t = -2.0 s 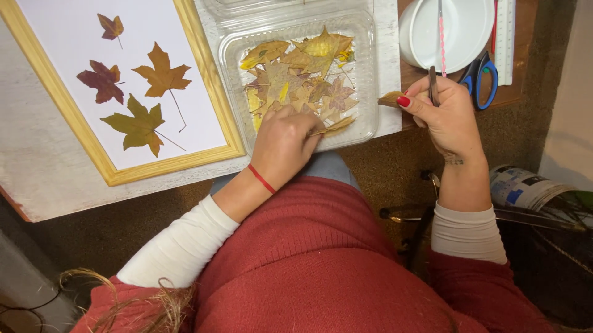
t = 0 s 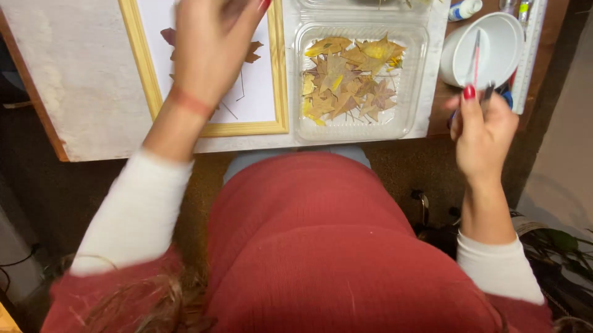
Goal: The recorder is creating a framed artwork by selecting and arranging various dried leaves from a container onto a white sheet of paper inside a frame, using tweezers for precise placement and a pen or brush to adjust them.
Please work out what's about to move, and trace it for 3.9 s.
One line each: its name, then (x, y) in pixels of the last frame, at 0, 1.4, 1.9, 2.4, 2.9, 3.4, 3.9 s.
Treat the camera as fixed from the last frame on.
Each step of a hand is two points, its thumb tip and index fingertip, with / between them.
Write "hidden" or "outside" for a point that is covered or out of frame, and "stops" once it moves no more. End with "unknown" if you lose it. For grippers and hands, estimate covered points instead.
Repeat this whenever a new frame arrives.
metal tweezers: (488, 93) (436, 85) (416, 70) (414, 73) (389, 123) (390, 57) (382, 50)
left hand: (259, 2)/(251, 0) (303, 140)/(302, 136) (303, 143)/(303, 138) (306, 139)/(307, 135) (333, 114)/(353, 124) (322, 118)/(330, 117) (319, 118)/(326, 117)
right hand: (469, 93)/(454, 109) (420, 93)/(430, 74) (402, 81)/(418, 60) (399, 81)/(418, 63) (404, 145)/(420, 145) (386, 62)/(391, 49) (372, 59)/(378, 51)

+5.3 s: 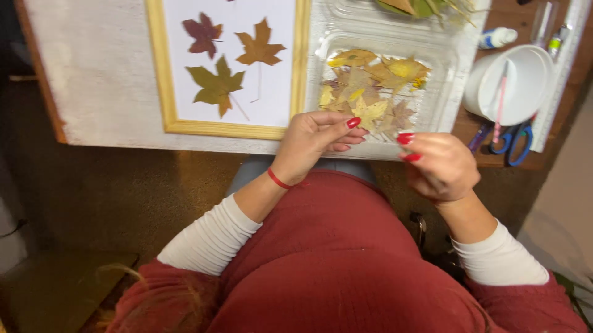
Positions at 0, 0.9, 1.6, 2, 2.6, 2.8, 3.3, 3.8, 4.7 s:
metal tweezers: (408, 148) (367, 142) (374, 143) (404, 127) (434, 88) (428, 84) (424, 90) (431, 86) (447, 70)
small olive-yellow three-lobed leaf: (369, 113) outside outside outside stops
left hand: (346, 123)/(357, 123) outside outside (210, 4)/outside (345, 136)/(340, 126) (352, 144)/(352, 133) (352, 137)/(353, 127) (355, 138)/(355, 130) (357, 131)/(363, 123)
right hand: (399, 167)/(405, 168) (357, 137)/(366, 133) (362, 142)/(373, 135) (387, 132)/(400, 126) (428, 95)/(435, 83) (423, 93)/(435, 85) (424, 101)/(431, 92) (430, 95)/(434, 88) (440, 77)/(457, 81)

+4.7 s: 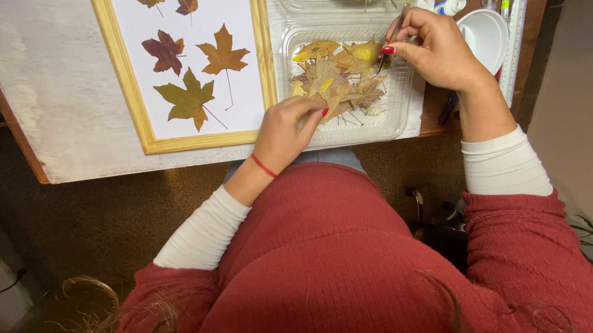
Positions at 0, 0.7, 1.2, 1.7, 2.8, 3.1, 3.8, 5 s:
metal tweezers: (393, 39) (369, 43) (404, 44) (388, 85) (385, 90) (386, 87) (391, 92) (380, 59)
small reddish maple leaf: hidden (355, 101) (355, 101) (355, 101) (352, 104) (313, 71) outside (219, 3)
pinkish-brown maple leaf with tan back: (368, 91) (349, 74) (342, 67) stops
left hand: (319, 113)/(324, 104) (336, 76)/(336, 74) (321, 72)/(321, 68) (324, 107)/(324, 103) (334, 107)/(338, 99) (326, 102)/(325, 95) (212, 10)/(215, 8) (317, 105)/(315, 98)
right hand: (389, 47)/(405, 47) (381, 34)/(378, 31) (400, 49)/(404, 44) (384, 91)/(397, 89) (383, 97)/(389, 93) (384, 91)/(389, 85) (389, 97)/(392, 90) (386, 57)/(386, 50)

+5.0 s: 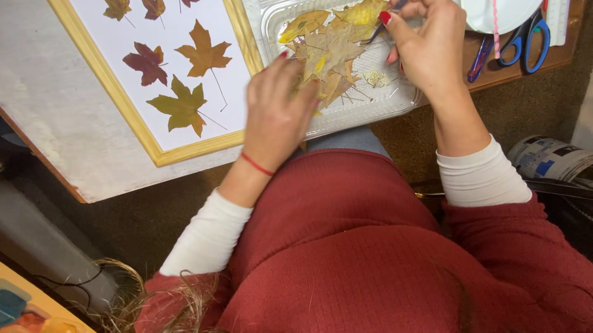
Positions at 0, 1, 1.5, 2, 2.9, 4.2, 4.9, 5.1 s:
metal tweezers: (385, 21) (400, 35) (406, 44) (400, 47) (354, 64) (355, 61) (374, 50) (395, 29)
pinkish-brown maple leaf with tan back: (339, 45) (348, 68) (310, 33) (320, 40) (234, 86) outside hidden hidden
left hand: (312, 95)/(309, 88) (337, 74)/(338, 63) (293, 54)/(308, 54) (294, 67)/(306, 59) (224, 96)/(217, 95) outside outside (115, 24)/(102, 27)
right hand: (391, 18)/(391, 8) (399, 33)/(395, 32) (413, 40)/(408, 38) (406, 45)/(403, 50) (356, 68)/(352, 64) (358, 63)/(359, 68) (373, 54)/(371, 52) (392, 34)/(396, 26)

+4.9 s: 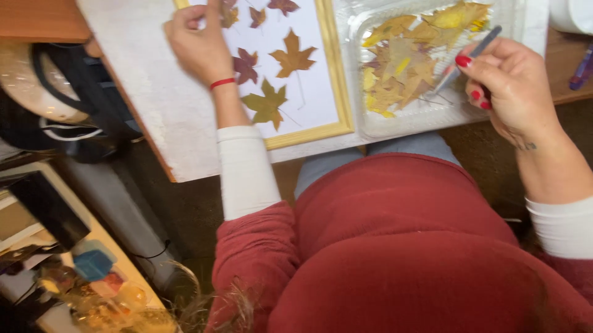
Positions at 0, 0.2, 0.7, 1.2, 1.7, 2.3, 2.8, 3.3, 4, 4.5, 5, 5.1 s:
metal tweezers: (465, 61) (490, 41) (484, 41) (491, 30) (467, 42) (462, 59) (498, 49) (482, 45) (466, 47) (464, 50) (466, 50) (460, 52)
purple maple leaf with yellow-streaked tan back: (400, 60) (400, 60) (400, 60) (400, 60) (400, 60) (400, 60) (400, 60) (400, 60) (400, 60) (400, 60) (400, 60) (397, 95)
left hand: (215, 1)/(207, 16) (239, 38)/(231, 40) (400, 125)/(394, 112) (384, 121)/(381, 112) (388, 125)/(388, 120) (399, 124)/(399, 115) (389, 138)/(386, 133) (412, 146)/(403, 139) (440, 139)/(404, 107) (426, 135)/(395, 113) stops
right hand: (464, 65)/(462, 63) (486, 46)/(491, 39) (471, 50)/(483, 40) (479, 40)/(485, 28) (460, 48)/(467, 37) (456, 62)/(464, 57) (510, 28)/(513, 30) (469, 50)/(462, 60) (452, 62)/(460, 40) (452, 61)/(464, 46) (454, 66)/(462, 45) (447, 68)/(456, 51)

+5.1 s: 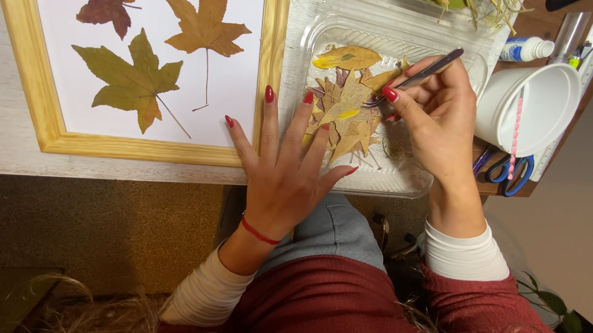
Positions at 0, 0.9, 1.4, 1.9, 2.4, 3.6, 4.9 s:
metal tweezers: (415, 78) (421, 102) (437, 150) (492, 122) (456, 105) (417, 68) (418, 88)
purple maple leaf with yellow-streaked tan back: (349, 105) (363, 138) (371, 176) (379, 101) (389, 100) (229, 74) (197, 71)
left hand: (350, 166)/(321, 130) (341, 173)/(346, 161) (340, 196)/(352, 187) (357, 126)/(361, 121) (360, 122)/(369, 124) (212, 113)/(224, 111) (349, 204)/(337, 171)
right hand: (394, 91)/(411, 73) (405, 118)/(417, 98) (416, 163)/(433, 150) (475, 128)/(490, 117) (432, 120)/(444, 102) (392, 94)/(402, 80) (402, 105)/(414, 77)

